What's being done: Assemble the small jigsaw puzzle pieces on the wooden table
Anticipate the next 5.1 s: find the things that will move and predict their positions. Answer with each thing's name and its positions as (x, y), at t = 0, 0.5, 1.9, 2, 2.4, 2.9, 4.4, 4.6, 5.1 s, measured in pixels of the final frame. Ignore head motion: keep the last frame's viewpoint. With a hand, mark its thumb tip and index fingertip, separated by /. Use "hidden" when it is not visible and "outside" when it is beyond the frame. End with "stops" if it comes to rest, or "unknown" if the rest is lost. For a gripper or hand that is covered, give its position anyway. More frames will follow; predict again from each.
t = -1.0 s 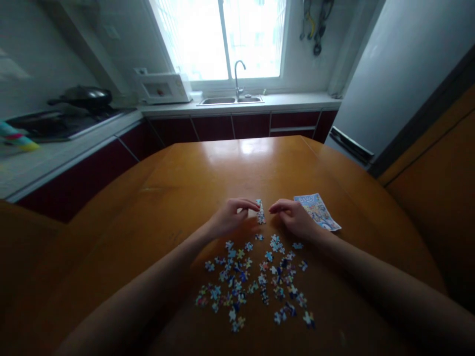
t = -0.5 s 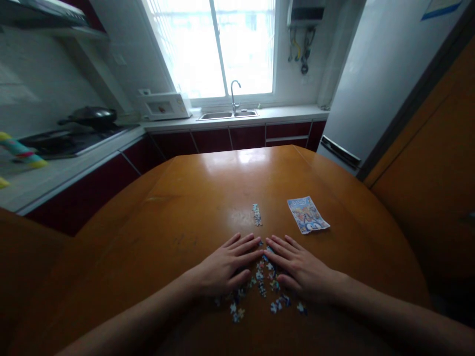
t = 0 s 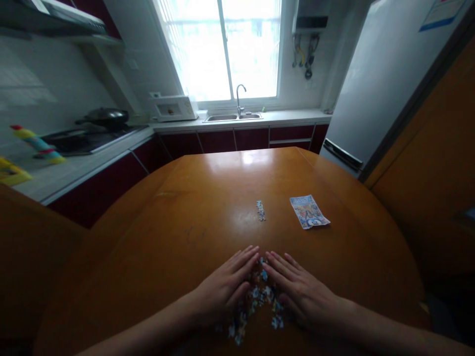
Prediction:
small bluish jigsaw piece: hidden hidden hidden (279, 287) (268, 221) (262, 217) (262, 223) stops
left hand: (248, 287)/(260, 257) (248, 280)/(262, 260) (235, 231)/(242, 236) (238, 229)/(245, 234) (260, 216)/(263, 216) (263, 219)/(262, 217) (261, 224)/(260, 223) stops
right hand: (281, 299)/(262, 267) (282, 289)/(264, 271) (280, 309)/(279, 312) (280, 308)/(279, 313) (267, 221)/(266, 220) (262, 219)/(263, 216) (265, 224)/(264, 223) stops

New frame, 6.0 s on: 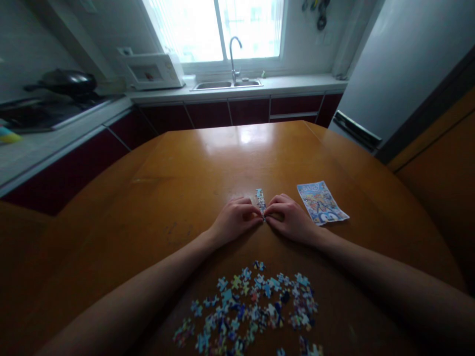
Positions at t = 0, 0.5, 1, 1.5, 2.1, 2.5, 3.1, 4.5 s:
right hand: (268, 218)/(264, 219) (270, 216)/(266, 218) (274, 213)/(268, 219) (270, 214)/(264, 221) (275, 210)/(267, 215) (271, 214)/(266, 221) stops

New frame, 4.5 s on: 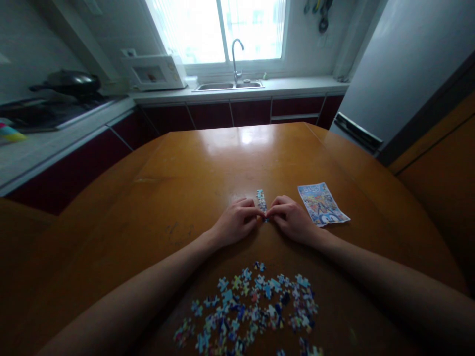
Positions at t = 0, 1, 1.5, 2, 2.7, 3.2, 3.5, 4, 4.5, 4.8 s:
small light blue jigsaw piece: hidden hidden (300, 281) (300, 281) (300, 283) (288, 248) (272, 215) (266, 218) stops
right hand: (272, 215)/(266, 220) (274, 212)/(267, 216) (279, 208)/(275, 209) (302, 287)/(296, 293) (305, 288)/(299, 291) (289, 246)/(287, 244) (271, 213)/(270, 213) (267, 217)/(267, 214) (268, 222)/(266, 218) (270, 222)/(266, 220)

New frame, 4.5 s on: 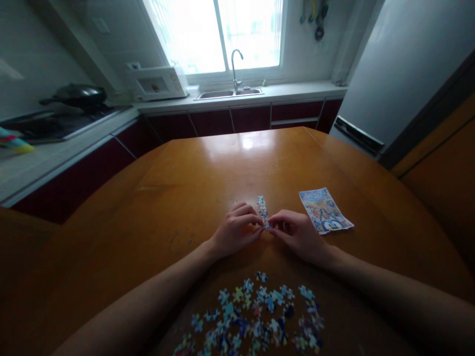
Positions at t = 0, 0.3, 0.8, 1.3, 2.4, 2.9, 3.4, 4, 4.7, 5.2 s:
right hand: (270, 230)/(268, 226) (272, 230)/(267, 227) (272, 230)/(270, 231) (273, 229)/(270, 232) stops

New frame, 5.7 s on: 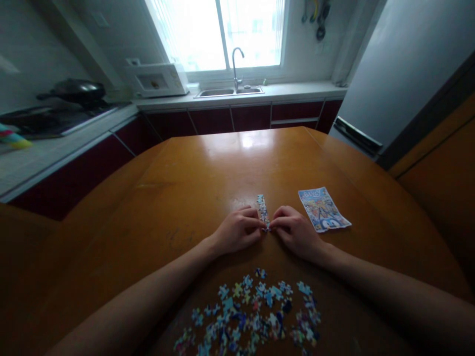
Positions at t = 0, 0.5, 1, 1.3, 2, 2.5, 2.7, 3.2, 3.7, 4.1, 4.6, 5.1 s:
left hand: (262, 230)/(268, 233) (261, 225)/(268, 229) (262, 230)/(268, 234) (262, 228)/(267, 234) (263, 228)/(266, 233) (263, 227)/(269, 231) (263, 227)/(268, 231) (261, 224)/(266, 229) (261, 222)/(266, 226) (263, 225)/(267, 230) (259, 220)/(262, 225) (260, 225)/(261, 233)

